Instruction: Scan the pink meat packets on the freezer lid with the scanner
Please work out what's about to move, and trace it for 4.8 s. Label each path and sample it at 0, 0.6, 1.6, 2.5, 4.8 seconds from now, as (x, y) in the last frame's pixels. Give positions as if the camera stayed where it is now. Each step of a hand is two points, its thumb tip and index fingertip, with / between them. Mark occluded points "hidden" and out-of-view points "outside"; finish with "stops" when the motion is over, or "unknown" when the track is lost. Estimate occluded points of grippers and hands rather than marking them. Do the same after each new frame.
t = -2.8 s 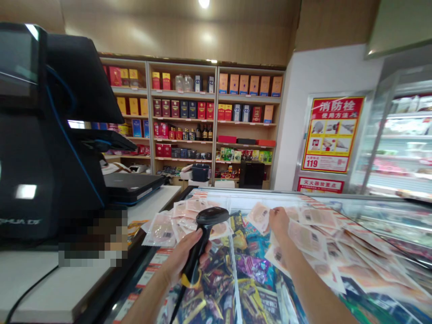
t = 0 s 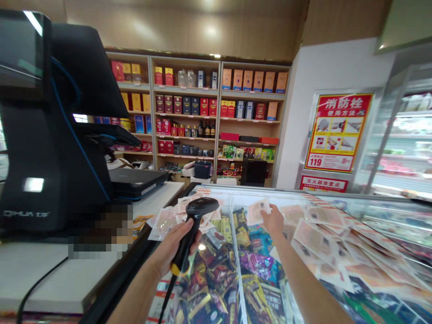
black and yellow barcode scanner: (191, 230) (174, 225) (187, 232) (196, 239) (177, 228)
pink meat packet: (259, 212) (263, 218) (267, 219) (267, 219) hidden
pink meat packet: hidden hidden hidden (237, 218) (268, 217)
left hand: (195, 220)/(198, 231) (177, 215)/(180, 228) (190, 223)/(197, 230) (200, 230)/(201, 242) (181, 218)/(184, 228)

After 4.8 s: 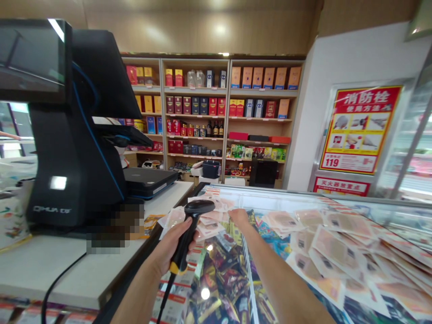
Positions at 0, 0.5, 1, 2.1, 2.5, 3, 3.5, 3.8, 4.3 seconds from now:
black and yellow barcode scanner: (188, 230) (152, 243) (176, 249) (239, 244) (251, 239) (250, 238) (258, 238) (262, 239) (291, 240)
pink meat packet: (223, 209) (218, 206) (234, 214) (288, 229) (295, 228) (297, 226) (298, 225) (298, 225) hidden
left hand: (193, 219)/(196, 230) (159, 226)/(162, 239) (181, 234)/(184, 249) (242, 231)/(243, 241) (255, 226)/(259, 235) (252, 224)/(257, 237) (263, 226)/(262, 237) (266, 227)/(263, 227) (227, 216)/(218, 209)

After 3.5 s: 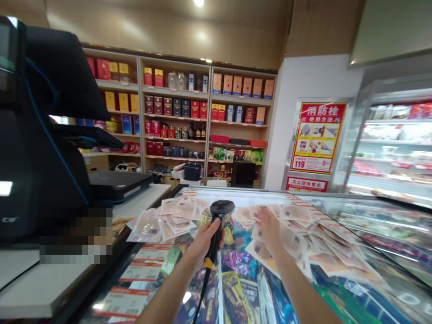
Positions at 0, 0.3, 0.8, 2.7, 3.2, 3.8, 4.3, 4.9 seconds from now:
black and yellow barcode scanner: (217, 229) (224, 231) (246, 229) (245, 232) (299, 218) (299, 222) (268, 233) (269, 232)
pink meat packet: hidden hidden (194, 210) hidden (232, 216) (250, 216) stops
pink meat packet: hidden hidden hidden hidden hidden hidden (191, 215) (199, 225)
left hand: (220, 219)/(221, 229) (226, 220)/(226, 221) (197, 214)/(189, 209) unknown

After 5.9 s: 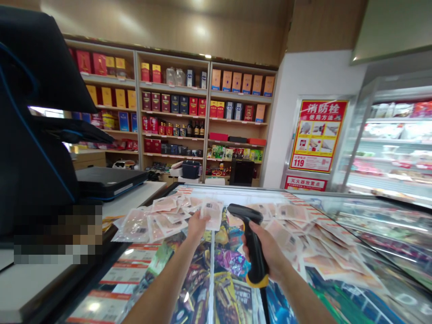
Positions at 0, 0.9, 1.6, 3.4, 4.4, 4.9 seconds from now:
black and yellow barcode scanner: (251, 239) (289, 223) (302, 224) (265, 233) (265, 232) (257, 241)
pink meat packet: (211, 215) (230, 207) hidden (247, 221) stops
pink meat packet: hidden hidden hidden (185, 229) (194, 220) (207, 206)
left hand: (208, 217)/(208, 213) (227, 210)/(227, 208) unknown
right hand: (251, 223)/(244, 232) (286, 210)/(285, 216) (298, 210)/(298, 216) (263, 218)/(261, 226) (263, 218)/(259, 225) (254, 225)/(249, 233)

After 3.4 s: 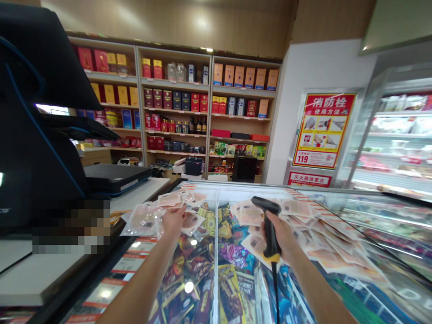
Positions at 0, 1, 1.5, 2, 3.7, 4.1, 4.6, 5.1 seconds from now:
black and yellow barcode scanner: (269, 227) (269, 226) (261, 234) (294, 219) (264, 233) (261, 236) (262, 237) (279, 224)
pink meat packet: (190, 222) (198, 214) (211, 200) (227, 194) (246, 214) hidden hidden hidden
pink meat packet: hidden hidden hidden hidden (193, 217) (205, 205) (211, 203) (225, 222)
left hand: (185, 206)/(185, 210) (198, 206)/(199, 206) (203, 201)/(204, 202) (216, 192)/(218, 194) (191, 223)/(188, 215) (201, 205)/(199, 195) (206, 204)/(204, 193) (221, 218)/(218, 214)
right hand: (267, 213)/(264, 220) (267, 213)/(262, 220) (257, 219)/(252, 227) (292, 206)/(289, 212) (261, 217)/(259, 227) (258, 219)/(254, 230) (259, 219)/(254, 230) (276, 212)/(272, 221)

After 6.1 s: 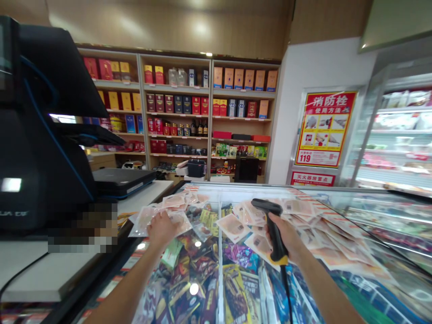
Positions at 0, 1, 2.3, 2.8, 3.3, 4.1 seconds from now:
black and yellow barcode scanner: (273, 229) (285, 225) (259, 235) (260, 235) (280, 221) (290, 220)
pink meat packet: (178, 224) (186, 226) (199, 212) (217, 206) (226, 221) (232, 225)
left hand: (180, 220)/(169, 214) (189, 231)/(180, 217) (197, 212)/(198, 213) (209, 209)/(210, 208) (221, 219)/(221, 222) unknown
right hand: (269, 214)/(267, 223) (282, 211)/(280, 217) (257, 219)/(252, 230) (259, 219)/(251, 225) (280, 210)/(275, 215) (288, 209)/(286, 214)

